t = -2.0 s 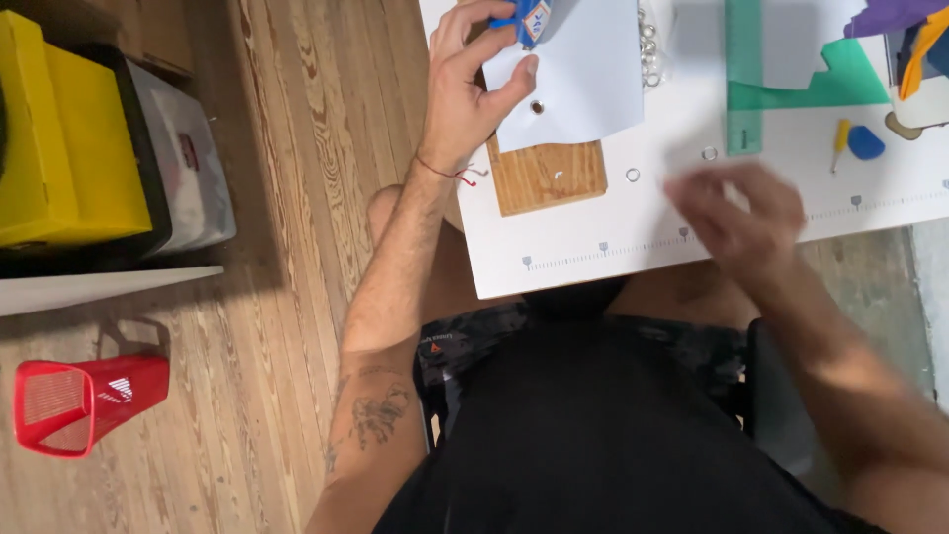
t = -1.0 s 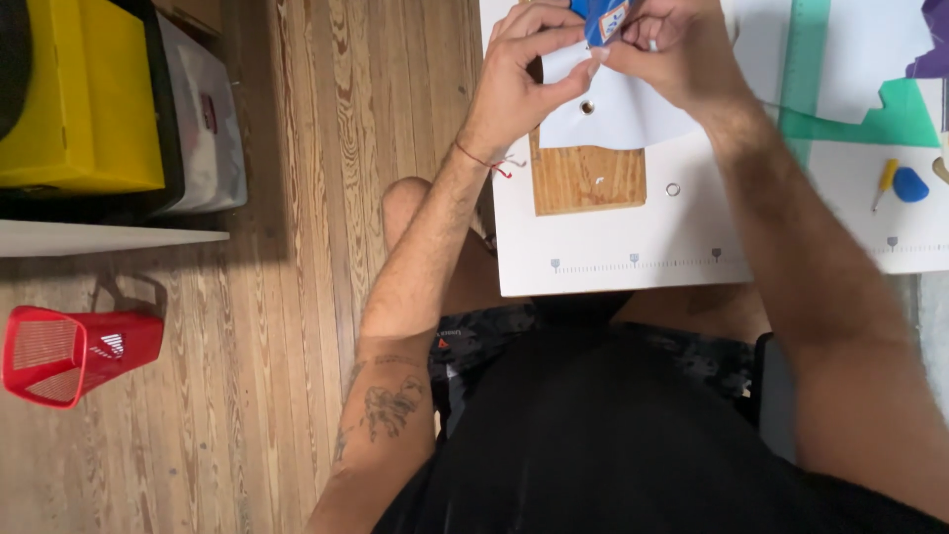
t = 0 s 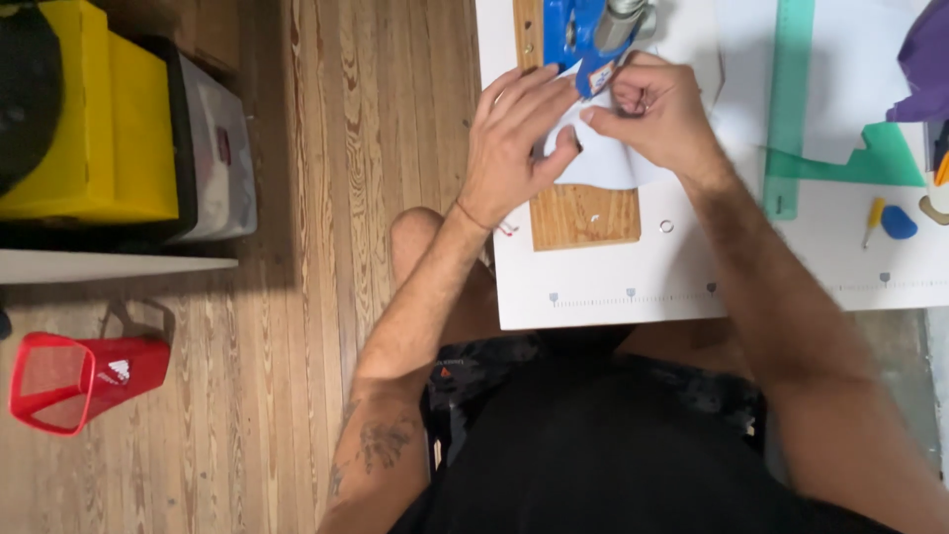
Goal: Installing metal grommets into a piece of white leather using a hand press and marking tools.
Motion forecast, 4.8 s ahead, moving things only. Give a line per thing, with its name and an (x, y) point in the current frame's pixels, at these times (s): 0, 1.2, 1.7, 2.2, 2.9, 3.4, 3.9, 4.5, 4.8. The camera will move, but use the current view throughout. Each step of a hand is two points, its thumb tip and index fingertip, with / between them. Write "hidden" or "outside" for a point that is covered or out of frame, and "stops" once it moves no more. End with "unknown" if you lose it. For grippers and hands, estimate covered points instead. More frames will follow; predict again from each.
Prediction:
white leather piece with grommets: (605, 141) (621, 119) (630, 119) (625, 121) (626, 122) (620, 112) (604, 160) (537, 296) (521, 333)
blue hand press with lever: (590, 33) hidden hidden (602, 16) outside (591, 58) (605, 93) stops
left hand: (574, 125)/(578, 89) (578, 105)/(573, 93) (587, 108)/(580, 90) (593, 136)/(581, 88) (596, 136)/(585, 85) (581, 151)/(518, 79) (545, 185)/(541, 176) (498, 380)/(478, 351) (447, 417)/(434, 408)

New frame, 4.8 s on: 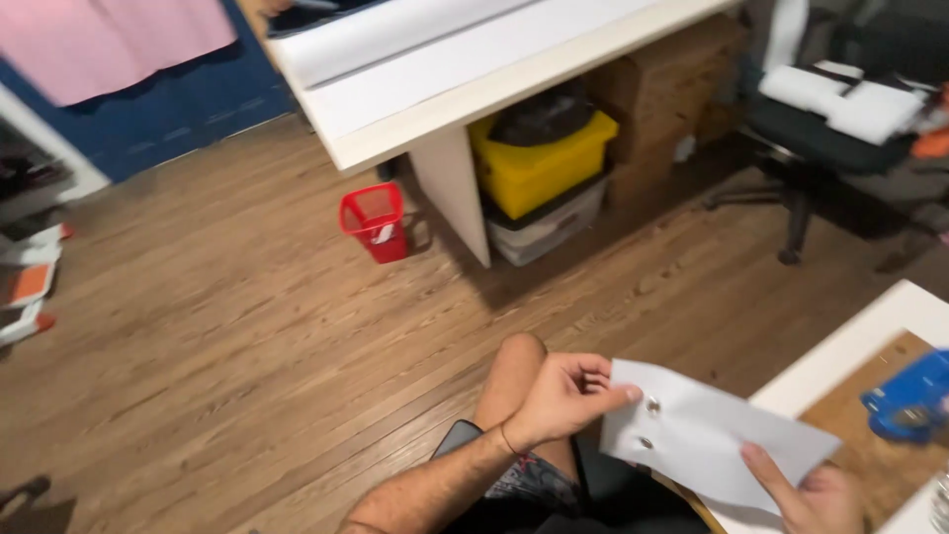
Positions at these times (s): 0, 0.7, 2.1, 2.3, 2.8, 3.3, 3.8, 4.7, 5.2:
white leather piece with grommets: (709, 438) (667, 387) (832, 399) (890, 442) outside outside outside (927, 510) (847, 498)
left hand: (637, 398)/(632, 388) (589, 382)/(602, 364) (775, 449)/(776, 403) (810, 476)/(819, 442) outside outside outside (830, 511)/(888, 435) (786, 506)/(828, 434)
right hand: (747, 448)/(768, 468) (700, 388)/(691, 364) (805, 443)/(880, 394) (861, 485)/outside outside outside outside outside outside/(918, 533)

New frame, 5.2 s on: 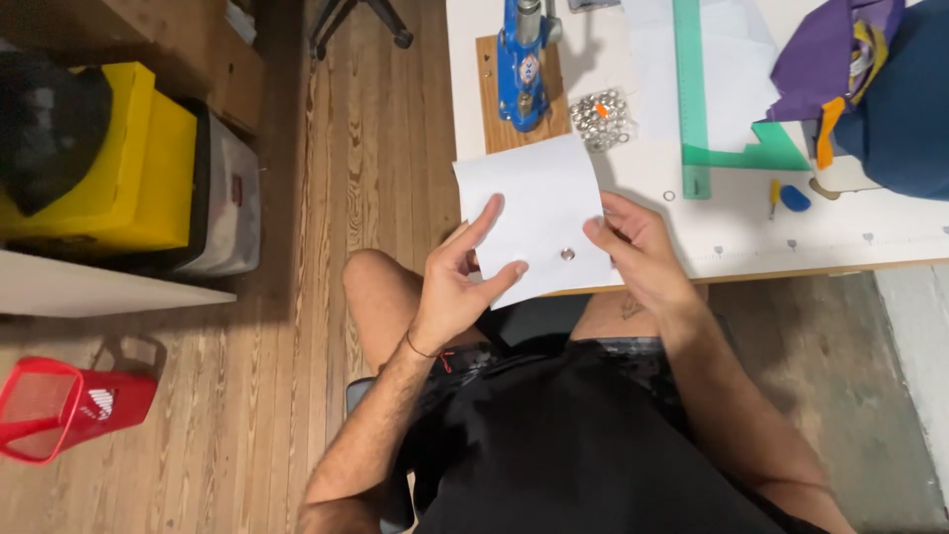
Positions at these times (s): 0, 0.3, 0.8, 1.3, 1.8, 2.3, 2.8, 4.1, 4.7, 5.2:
white leather piece with grommets: (537, 220) (529, 211) (579, 332) (603, 366) (626, 399) (603, 390) (637, 295) outside outside outside
left hand: (520, 264)/(491, 196) (515, 269)/(472, 216) (458, 453)/(510, 351) (508, 388)/(484, 404) (512, 419)/(516, 422) (540, 347)/(545, 329) (570, 287)/(556, 301) (692, 371)/(691, 364) (841, 472)/(867, 459) outside
right hand: (580, 220)/(577, 195) (587, 258)/(590, 239) (638, 309)/(640, 296) (683, 352)/(662, 349) (655, 369)/(688, 366) (639, 338)/(653, 322) (686, 324)/(677, 315) outside outside outside

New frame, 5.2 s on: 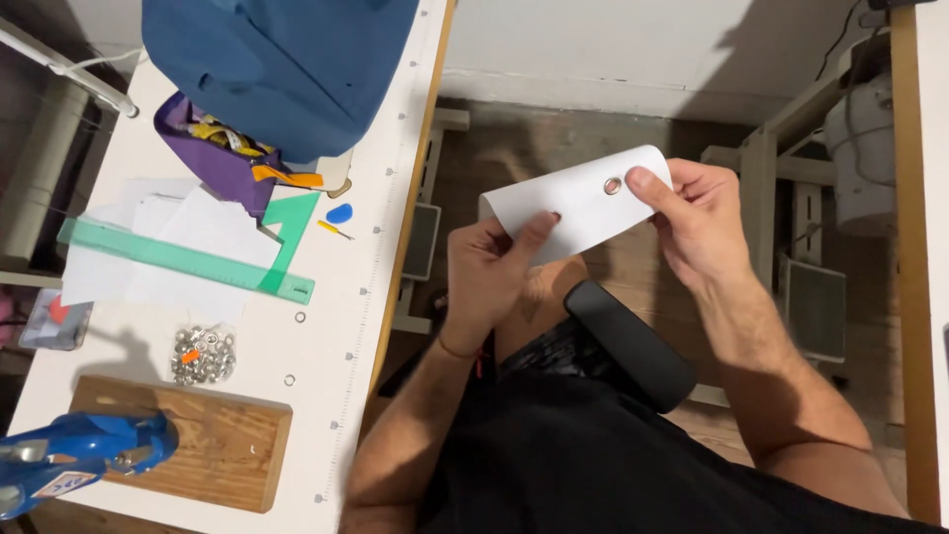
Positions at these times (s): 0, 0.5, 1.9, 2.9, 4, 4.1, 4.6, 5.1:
white leather piece with grommets: (578, 203) (586, 196) (627, 181) (611, 184) (604, 197) (600, 201) (586, 200) (576, 203)
left hand: (556, 220)/(550, 220) (540, 198)/(545, 222) (554, 148)/(563, 158) (539, 153)/(549, 157) (616, 210)/(585, 198) (616, 213)/(588, 200) (606, 208)/(574, 189) (581, 203)/(557, 195)
right hand: (632, 173)/(629, 172) (649, 169)/(629, 162) (658, 206)/(668, 186) (649, 202)/(647, 181) (619, 208)/(629, 184) (620, 208)/(630, 185) (603, 218)/(610, 189) (610, 206)/(609, 190)

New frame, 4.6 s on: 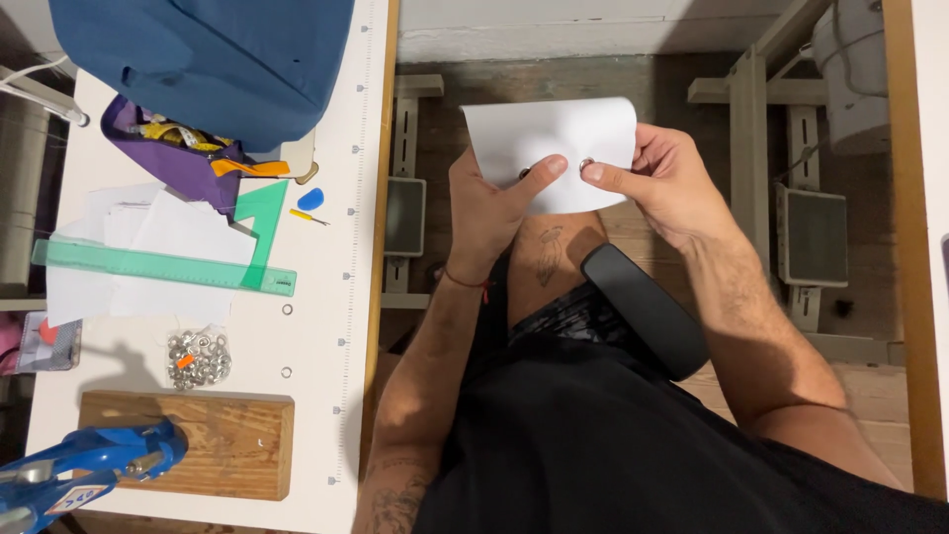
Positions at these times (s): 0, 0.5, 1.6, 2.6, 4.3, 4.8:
white leather piece with grommets: (552, 151) (542, 156) (412, 284) (319, 523) (106, 218) (141, 249)
plain white leather piece: (178, 252) (178, 252) (178, 252) (178, 252) (232, 126) (246, 241)
left hand: (572, 157)/(538, 141) (545, 156)/(521, 151) (395, 358)/(382, 325) outside (129, 270)/(96, 256) (146, 317)/(156, 288)
right hand: (571, 169)/(577, 137) (578, 154)/(577, 138) (436, 241)/(426, 235) (197, 229)/(143, 204) (315, 29)/(318, 14) (315, 166)/(316, 152)

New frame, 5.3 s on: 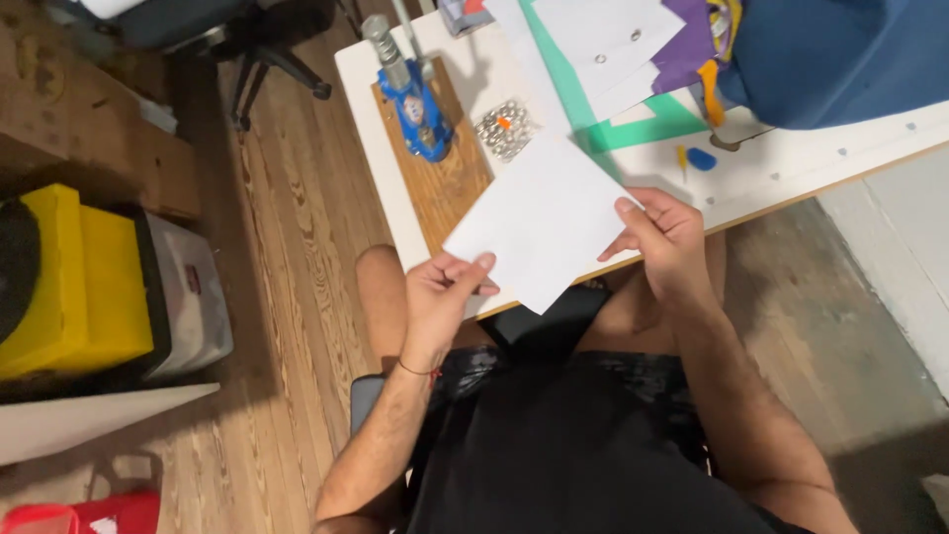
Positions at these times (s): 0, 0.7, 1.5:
plain white leather piece: (543, 220) (465, 220) (456, 204)
left hand: (489, 260)/(482, 270) (423, 243)/(411, 239) (418, 222)/(403, 222)
right hand: (624, 203)/(614, 196) (503, 190)/(501, 161) (600, 166)/(622, 149)

